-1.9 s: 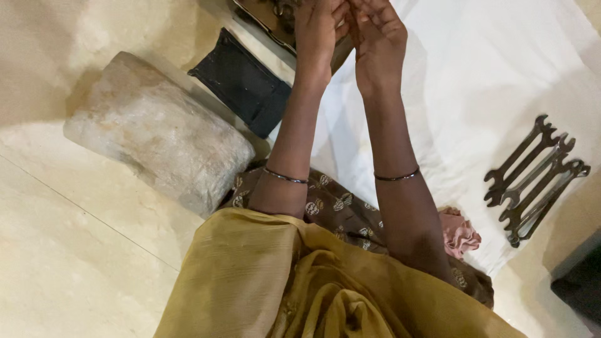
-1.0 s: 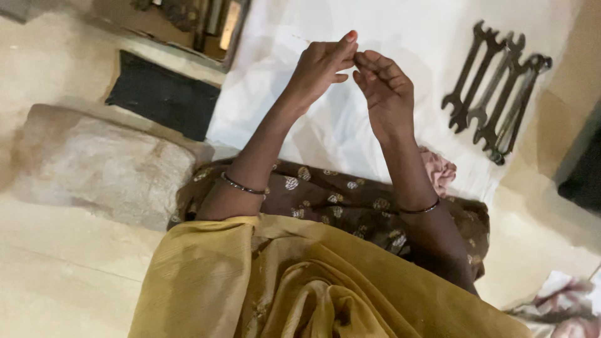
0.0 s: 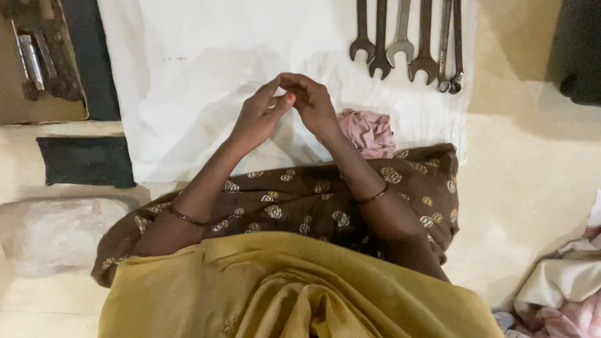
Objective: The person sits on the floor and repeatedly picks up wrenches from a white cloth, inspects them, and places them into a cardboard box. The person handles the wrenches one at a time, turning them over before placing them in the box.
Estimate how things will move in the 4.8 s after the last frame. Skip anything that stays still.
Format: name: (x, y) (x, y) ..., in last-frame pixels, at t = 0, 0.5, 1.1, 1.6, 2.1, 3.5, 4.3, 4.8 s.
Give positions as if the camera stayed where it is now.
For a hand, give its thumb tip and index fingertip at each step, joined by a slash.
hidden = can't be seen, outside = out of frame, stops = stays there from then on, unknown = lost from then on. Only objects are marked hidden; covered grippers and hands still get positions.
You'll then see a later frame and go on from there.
dark grey open-ended wrench: (362, 9) (362, 9) (362, 9) (363, 29) (349, 27) (340, 42) (328, 53) (291, 59)
left hand: (292, 97)/(277, 78) (366, 63)/(351, 42) (359, 68)/(354, 54) (353, 72)/(351, 59) (334, 78)/(332, 59) (326, 69)/(326, 71) (323, 83)/(326, 77) (285, 94)/(290, 89)
right hand: (289, 95)/(282, 76) (357, 57)/(358, 42) (357, 71)/(370, 49) (354, 68)/(361, 51) (346, 67)/(351, 51) (342, 64)/(344, 54) (331, 73)/(330, 64) (296, 82)/(295, 73)

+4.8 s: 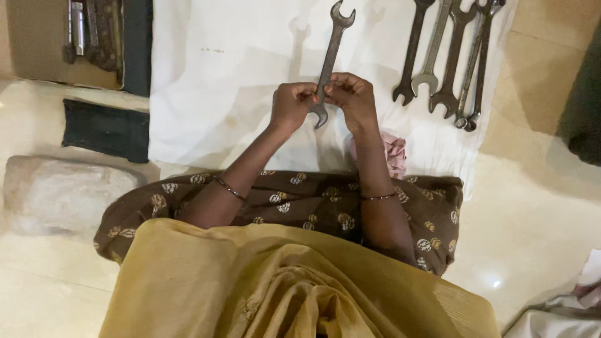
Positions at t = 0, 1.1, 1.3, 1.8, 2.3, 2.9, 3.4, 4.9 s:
dark grey open-ended wrench: (330, 64) (303, 49) (301, 37) (279, 5) outside outside outside outside
left hand: (315, 97)/(320, 93) (280, 91)/(284, 82) (277, 79)/(282, 72) (254, 49)/(261, 44) (205, 18)/(209, 12) (137, 14)/(135, 5) (124, 37)/(110, 14) (154, 35)/(124, 19)
right hand: (329, 87)/(328, 79) (294, 78)/(293, 70) (290, 68)/(289, 59) (264, 35)/(261, 27) outside outside outside outside

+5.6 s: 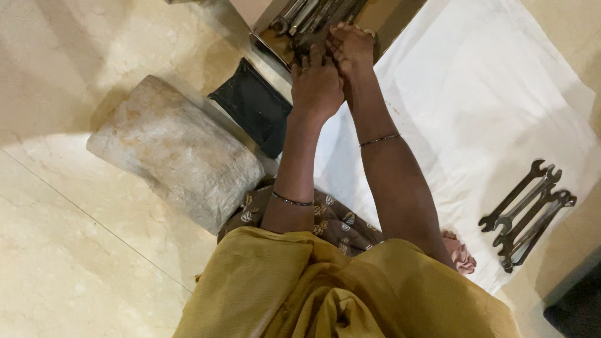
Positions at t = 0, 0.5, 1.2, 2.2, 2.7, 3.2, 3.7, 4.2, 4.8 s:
left hand: (338, 77)/(326, 63) (340, 76)/(326, 66) (332, 84)/(325, 73) (327, 87)/(331, 78) (327, 89)/(329, 90) (319, 61)/(317, 44) (321, 54)/(316, 34) (327, 58)/(321, 41) (330, 62)/(322, 39)
right hand: (334, 28)/(339, 28) (334, 28)/(337, 27) (333, 34)/(334, 26) (327, 32)/(327, 27) (331, 34)/(329, 24) (311, 41)/(312, 30) (305, 45)/(306, 36) (320, 40)/(321, 40) (323, 34)/(323, 28)

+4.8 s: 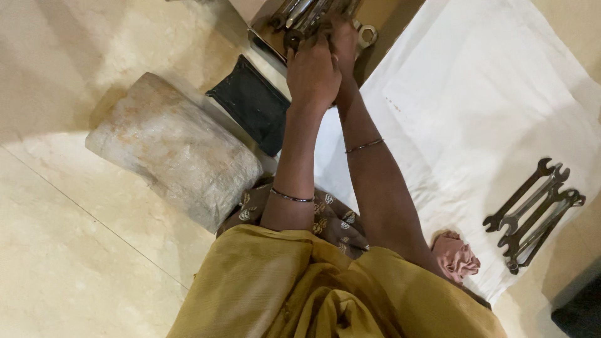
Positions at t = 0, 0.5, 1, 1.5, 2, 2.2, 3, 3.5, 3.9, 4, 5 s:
dark brown open-ended wrench: (518, 194) (518, 194) (518, 194) (518, 194) (518, 194) (518, 194) (475, 205) (461, 210) (443, 218) (442, 217) (436, 214)
left hand: (330, 56)/(322, 32) (321, 25)/(335, 16) (314, 48)/(363, 28) (408, 137)/(451, 144) (454, 211)/(469, 217) (473, 213)/(482, 212) (446, 236)/(454, 226) (428, 234)/(433, 225) (405, 240)/(407, 233) (405, 239)/(406, 231) (406, 229)/(408, 222)
right hand: (323, 28)/(324, 22) (335, 33)/(327, 21) (432, 77)/(412, 44) (486, 196)/(474, 167) (486, 257)/(479, 232) (495, 255)/(492, 231) (493, 259)/(494, 243) (494, 260)/(492, 244) (471, 242)/(466, 225) (457, 231)/(452, 218) (443, 227)/(436, 216)

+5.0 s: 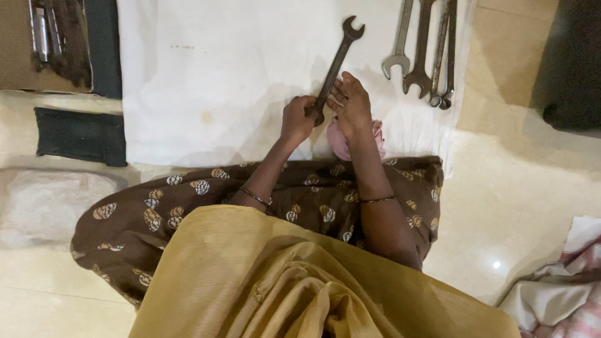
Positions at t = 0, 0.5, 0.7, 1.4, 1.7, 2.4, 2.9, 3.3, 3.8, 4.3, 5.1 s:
dark brown open-ended wrench: (333, 72) (328, 76) (324, 69) (289, 69) (287, 72) (209, 2) outside outside outside outside outside
left hand: (317, 110)/(317, 101) (321, 123)/(322, 112) (322, 123)/(319, 110) (281, 113)/(283, 91) (281, 104)/(285, 80) (210, 40)/(204, 2) (94, 10)/outside (83, 18)/outside (99, 29)/outside (92, 23)/(68, 4) (104, 28)/(109, 28)
right hand: (348, 80)/(342, 75) (337, 82)/(331, 78) (324, 89)/(325, 72) (287, 99)/(289, 82) (288, 96)/(289, 80) (214, 31)/(209, 8) outside outside outside outside outside

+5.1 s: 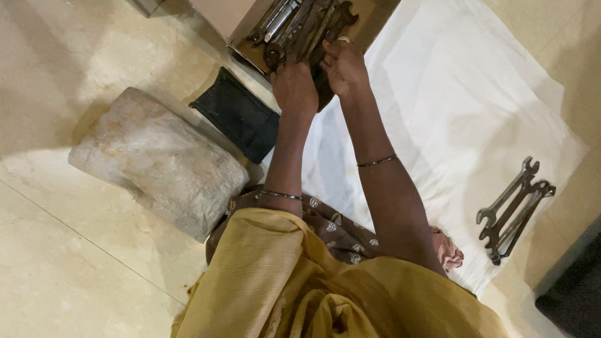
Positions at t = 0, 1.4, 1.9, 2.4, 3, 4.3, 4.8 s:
left hand: (303, 74)/(305, 76) (305, 90)/(306, 94) (307, 95)/(305, 99) (310, 86)/(311, 85) (317, 45)/(322, 41) (310, 43)/(351, 49) (380, 83)/(411, 101)
right hand: (327, 41)/(332, 45) (318, 44)/(311, 42) (318, 44)/(317, 43) (316, 44)/(316, 46) (342, 33)/(326, 41) (394, 89)/(363, 65) (451, 143)/(422, 115)

